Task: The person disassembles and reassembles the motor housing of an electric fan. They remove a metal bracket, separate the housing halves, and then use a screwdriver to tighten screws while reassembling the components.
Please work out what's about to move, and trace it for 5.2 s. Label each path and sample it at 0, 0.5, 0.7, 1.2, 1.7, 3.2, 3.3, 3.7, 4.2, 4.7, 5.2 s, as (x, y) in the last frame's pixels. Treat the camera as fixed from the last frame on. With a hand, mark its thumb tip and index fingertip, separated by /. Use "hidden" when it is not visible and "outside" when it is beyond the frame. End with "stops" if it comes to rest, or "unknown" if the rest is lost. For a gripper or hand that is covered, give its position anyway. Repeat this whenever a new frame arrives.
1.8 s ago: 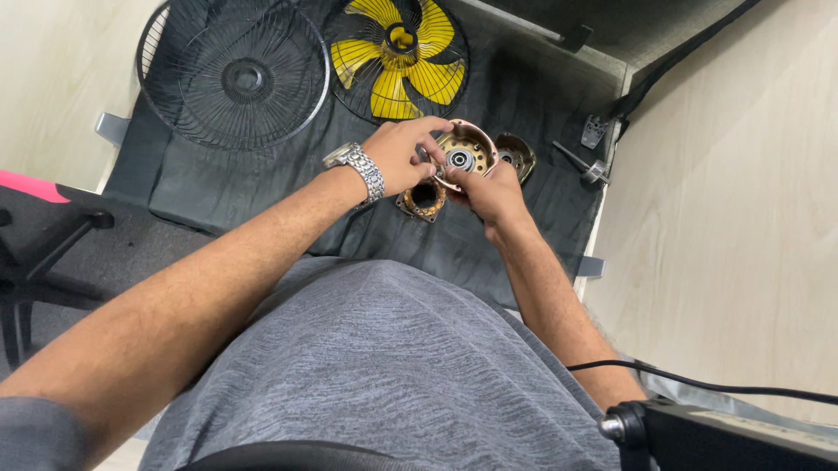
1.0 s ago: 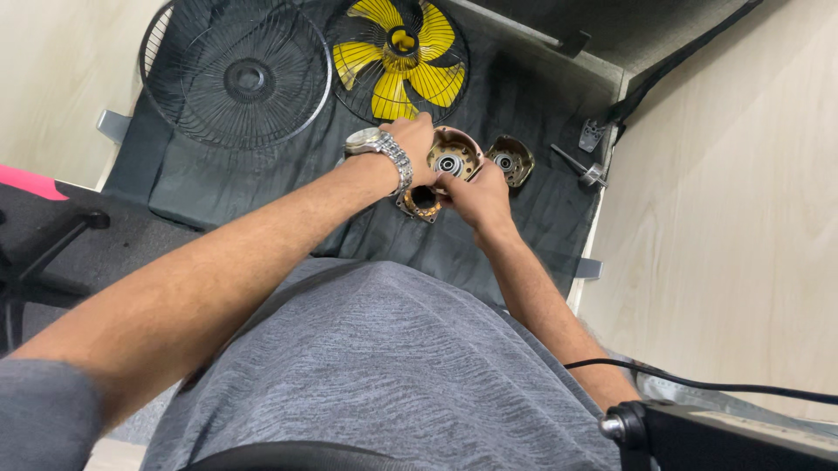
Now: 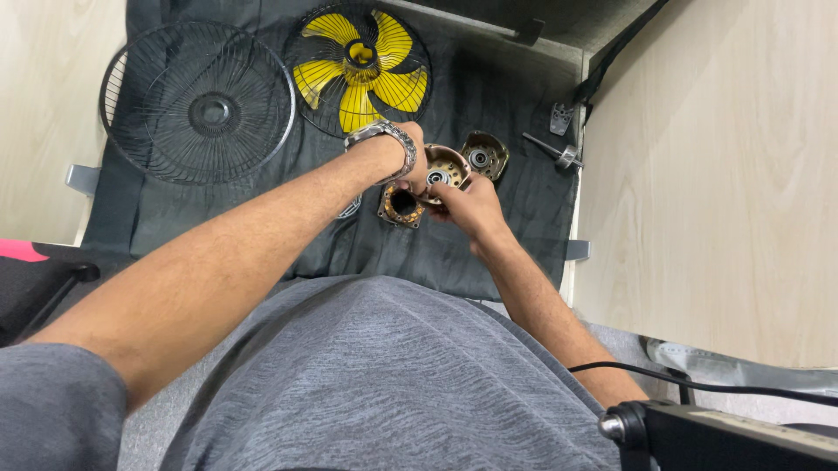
left hand: (420, 196)/(411, 180) (421, 194)/(424, 170) (423, 200)/(427, 163) (419, 198)/(417, 172) (422, 197)/(426, 173) (423, 190)/(416, 163) (424, 190)/(417, 165) (425, 192)/(418, 177) (425, 197)/(415, 179) (429, 197)/(421, 173) (426, 190)/(422, 171)
right hand: (434, 186)/(434, 184) (430, 191)/(434, 187) (429, 194)/(433, 190) (431, 196)/(436, 191) (432, 192)/(439, 189) (437, 184)/(446, 174) (437, 183)/(446, 173) (438, 184)/(448, 178) (433, 186)/(447, 178) (433, 188)/(450, 177) (439, 185)/(454, 178)

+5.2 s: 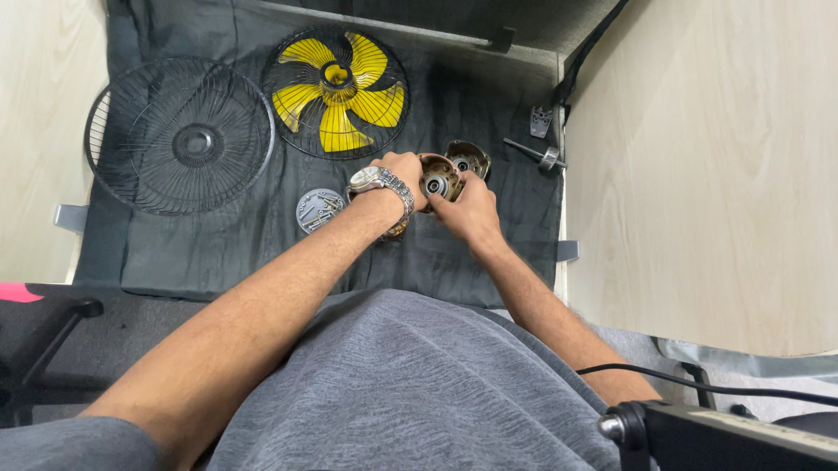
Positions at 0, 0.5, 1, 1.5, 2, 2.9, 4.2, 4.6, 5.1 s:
metal motor housing half with bracket: (436, 181) (435, 179) (436, 174) (436, 181) (437, 181) (452, 183) (388, 137) (367, 142) (361, 156)
red and black screwdriver: hidden hidden hidden hidden hidden hidden (507, 180) (484, 177) (475, 188)
left hand: (421, 202)/(416, 183) (422, 202)/(418, 177) (424, 201)/(415, 182) (427, 205)/(420, 181) (424, 202)/(417, 184) (438, 189)/(442, 174) (384, 150)/(392, 143) (361, 155)/(372, 144) (355, 170)/(363, 159)
right hand: (433, 197)/(448, 187) (434, 194)/(454, 180) (435, 190)/(455, 176) (435, 196)/(453, 183) (436, 194)/(455, 178) (447, 197)/(467, 187) (548, 187)/(535, 189) (531, 178)/(516, 184) (520, 193)/(518, 185)

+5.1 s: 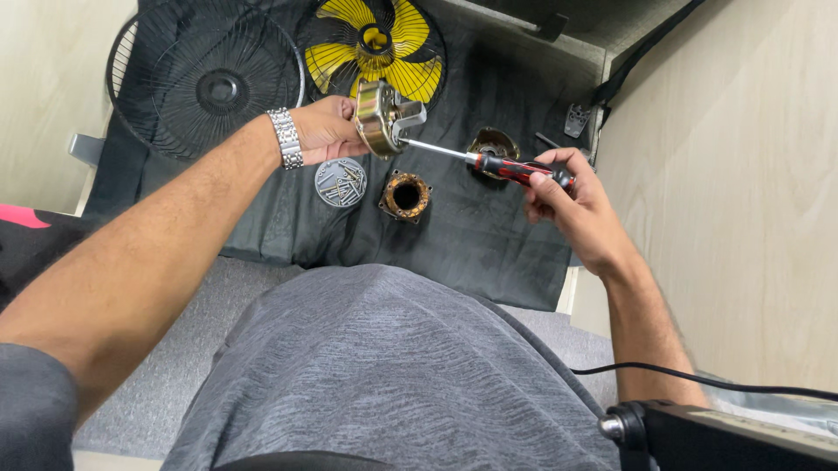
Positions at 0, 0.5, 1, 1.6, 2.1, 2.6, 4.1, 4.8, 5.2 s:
metal motor housing half with bracket: (381, 119) (383, 177) (385, 222) (363, 226) (372, 213) (372, 201) (367, 158) (362, 162) (361, 167)
red and black screwdriver: (492, 165) (488, 187) (474, 239) (442, 246) (435, 246) (436, 237) (470, 179) stops
left hand: (372, 132)/(382, 123) (376, 186)/(387, 173) (369, 239)/(380, 226) (351, 231)/(363, 221) (370, 221)/(378, 212) (374, 217)/(383, 205) (354, 162)/(373, 140) (358, 160)/(373, 143) (358, 159)/(372, 148)
right hand: (537, 176)/(536, 169) (527, 184)/(527, 174) (496, 241)/(495, 231) (470, 246)/(461, 242) (457, 246)/(448, 258) (462, 235)/(453, 242) (504, 198)/(501, 187) (492, 204)/(500, 185) (493, 204)/(496, 190)

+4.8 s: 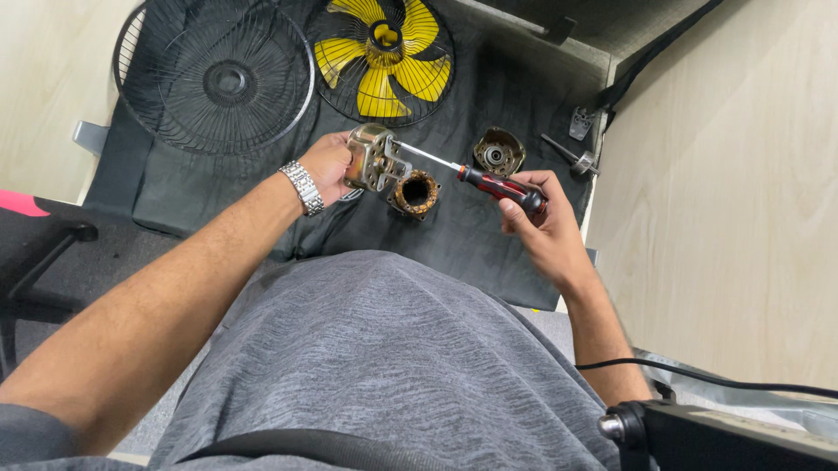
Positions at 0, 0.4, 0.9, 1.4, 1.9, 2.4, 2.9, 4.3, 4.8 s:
metal motor housing half with bracket: (372, 158) (371, 163) (368, 164) (370, 173) (372, 178) (374, 189) (375, 230) stops
red and black screwdriver: (477, 178) (477, 181) (476, 179) (480, 189) (480, 198) (484, 206) (482, 232) (481, 245) (480, 247)
left hand: (369, 156)/(384, 140) (368, 155)/(383, 145) (365, 152)/(380, 143) (369, 164)/(384, 151) (367, 168)/(382, 160) (370, 179)/(383, 172) (373, 220)/(385, 211) (372, 240)/(387, 231) (366, 239)/(384, 227)
right hand: (503, 202)/(510, 184) (504, 202)/(506, 189) (505, 199)/(504, 188) (517, 190)/(511, 213) (501, 224)/(509, 199) (507, 233)/(513, 204) (506, 256)/(510, 229) (508, 266)/(508, 239) (512, 247)/(507, 261)

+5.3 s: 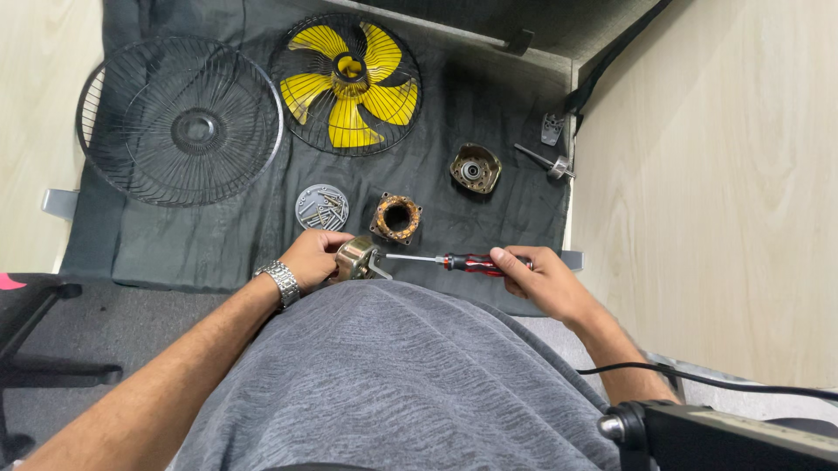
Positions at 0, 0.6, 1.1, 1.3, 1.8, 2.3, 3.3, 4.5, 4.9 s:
metal motor housing half with bracket: (356, 259) (354, 259) (363, 233) (361, 200) (358, 204) (355, 206) (363, 257) stops
red and black screwdriver: (462, 263) (459, 258) (464, 235) (471, 213) (467, 210) (466, 210) (460, 253) stops
left hand: (350, 259)/(366, 245) (350, 259)/(360, 244) (351, 226)/(367, 211) (346, 193)/(368, 179) (348, 196)/(366, 179) (337, 202)/(363, 188) (364, 249)/(371, 240) (367, 257)/(371, 250) (353, 261)/(368, 255)
right hand: (491, 252)/(489, 280) (490, 271)/(502, 250) (498, 245)/(497, 241) (499, 235)/(500, 217) (515, 198)/(525, 238) (499, 234)/(498, 210) (499, 235)/(498, 273) (497, 245)/(492, 273) (492, 272)/(486, 245)

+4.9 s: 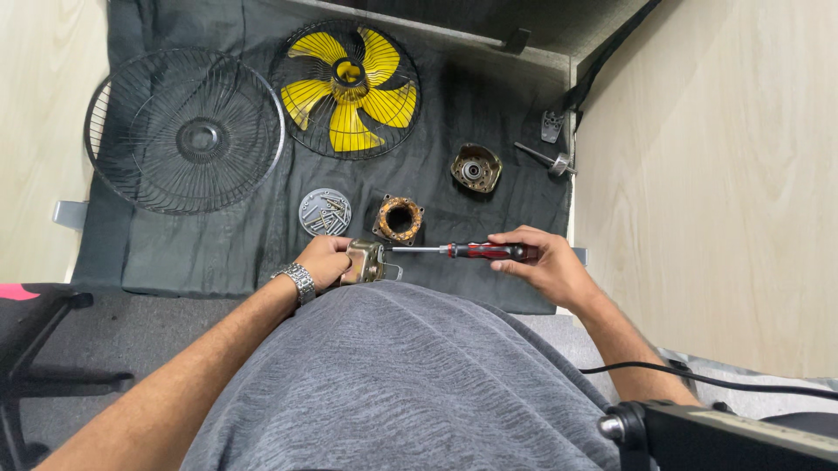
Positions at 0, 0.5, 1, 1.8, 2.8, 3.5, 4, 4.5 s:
right hand: (494, 268)/(487, 240) (496, 243)/(497, 278) (492, 266)/(485, 235) (505, 268)/(495, 237) (504, 265)/(493, 234) (505, 247)/(500, 265) (506, 236)/(496, 259) (503, 253)/(491, 225)

